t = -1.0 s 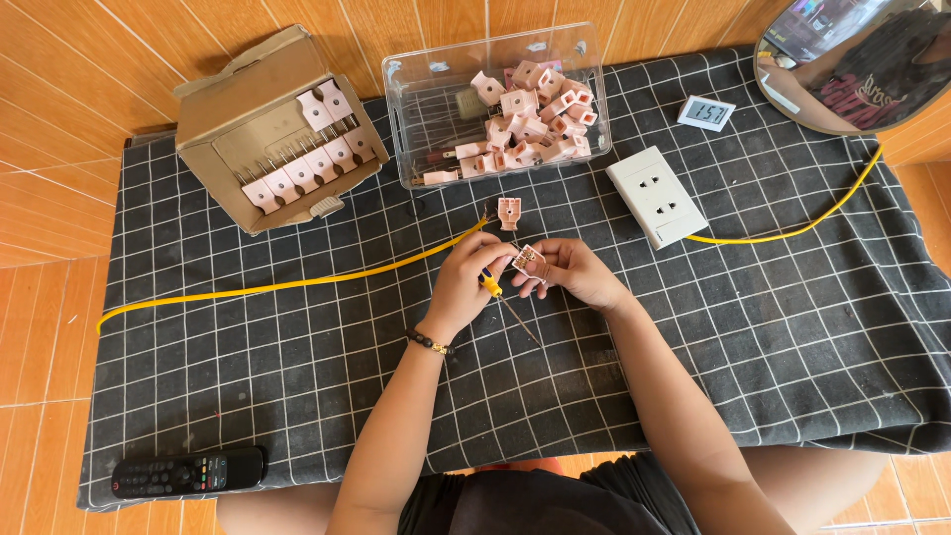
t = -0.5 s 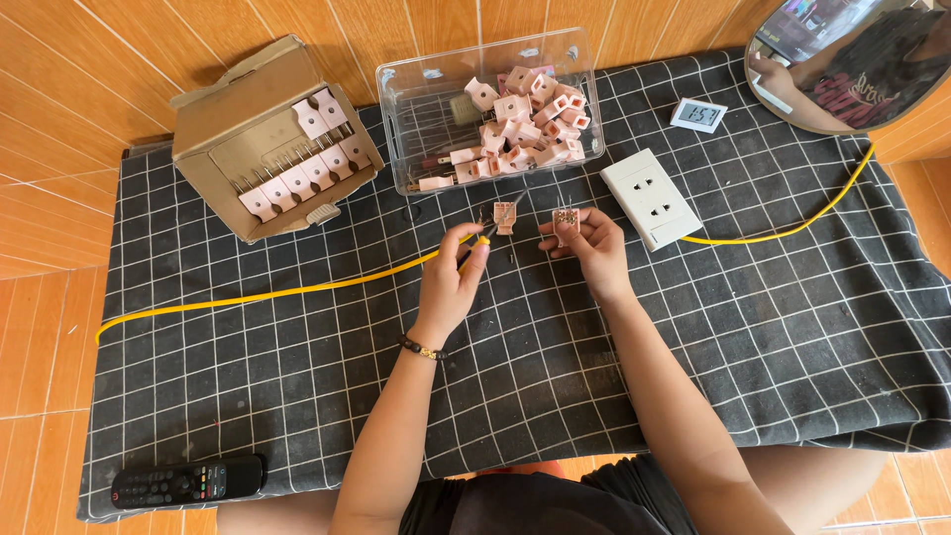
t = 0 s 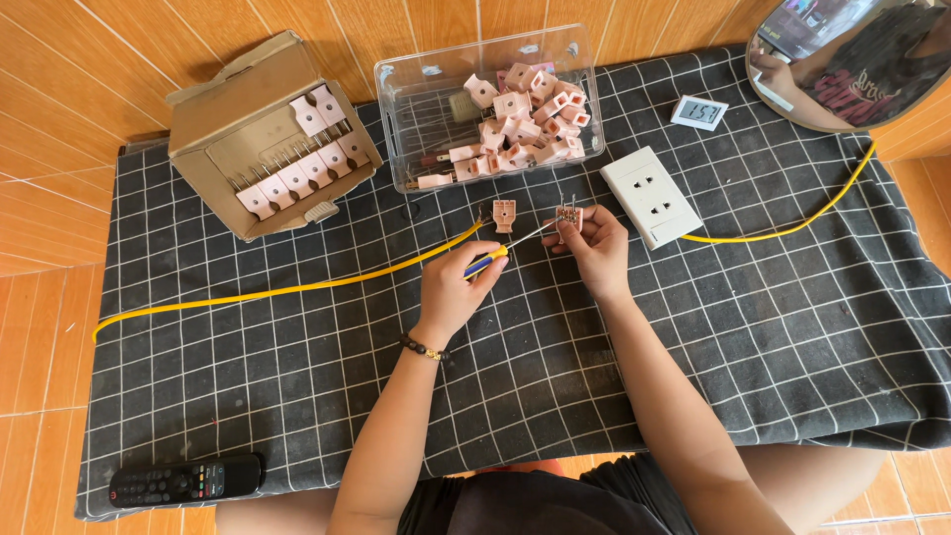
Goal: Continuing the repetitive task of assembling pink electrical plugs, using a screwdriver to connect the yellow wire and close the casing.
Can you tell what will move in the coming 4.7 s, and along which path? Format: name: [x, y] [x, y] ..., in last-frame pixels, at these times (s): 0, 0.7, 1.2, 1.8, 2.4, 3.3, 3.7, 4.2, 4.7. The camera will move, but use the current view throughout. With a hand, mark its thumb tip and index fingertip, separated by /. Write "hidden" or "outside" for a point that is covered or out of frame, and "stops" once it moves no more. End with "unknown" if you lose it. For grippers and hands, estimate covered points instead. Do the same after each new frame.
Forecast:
yellow and blue screwdriver: [502, 251] [502, 249] [502, 250] [500, 246] [510, 270] [523, 304] stops
pink plug half with metal prongs: [569, 218] [568, 221] [566, 220] [581, 212] [586, 211] [579, 214] [567, 219] [538, 241] [541, 241]
pink plug cover: [504, 214] [504, 214] [504, 214] [504, 214] [504, 214] [510, 238] [506, 248] [519, 251] [512, 241]
left hand: [506, 259]/[501, 247] [500, 252]/[499, 237] [491, 252]/[493, 235] [501, 255]/[500, 237] [541, 288]/[529, 246] [518, 266]/[508, 247] [498, 265]/[499, 260] [511, 258]/[503, 234] [501, 252]/[499, 222]
right hand: [559, 221]/[564, 218] [560, 224]/[565, 220] [560, 226]/[564, 222] [572, 218]/[578, 212] [583, 209]/[578, 207] [575, 213]/[570, 210] [562, 219]/[557, 219] [534, 239]/[528, 236] [535, 242]/[531, 237]

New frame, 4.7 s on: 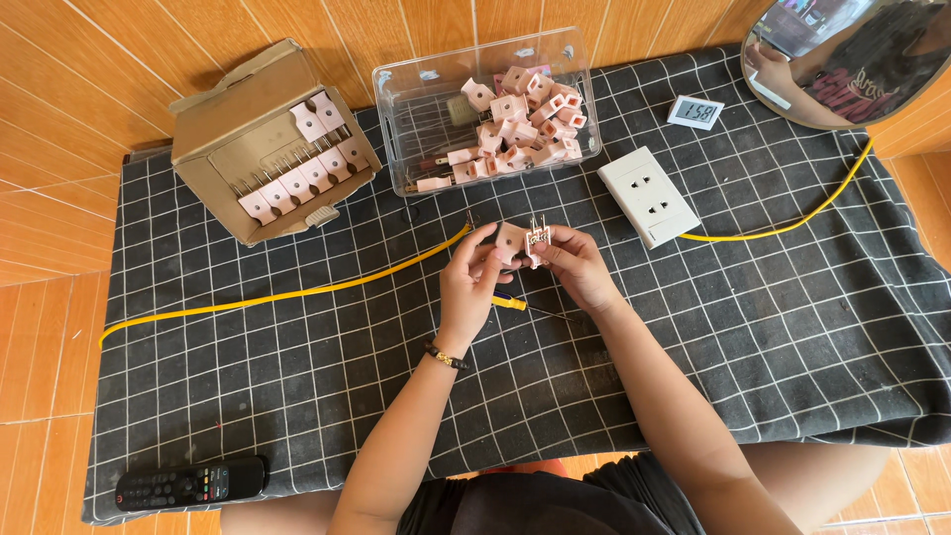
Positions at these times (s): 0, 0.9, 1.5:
left hand: [498, 253]/[495, 223] [521, 273]/[504, 230] [515, 265]/[490, 223]

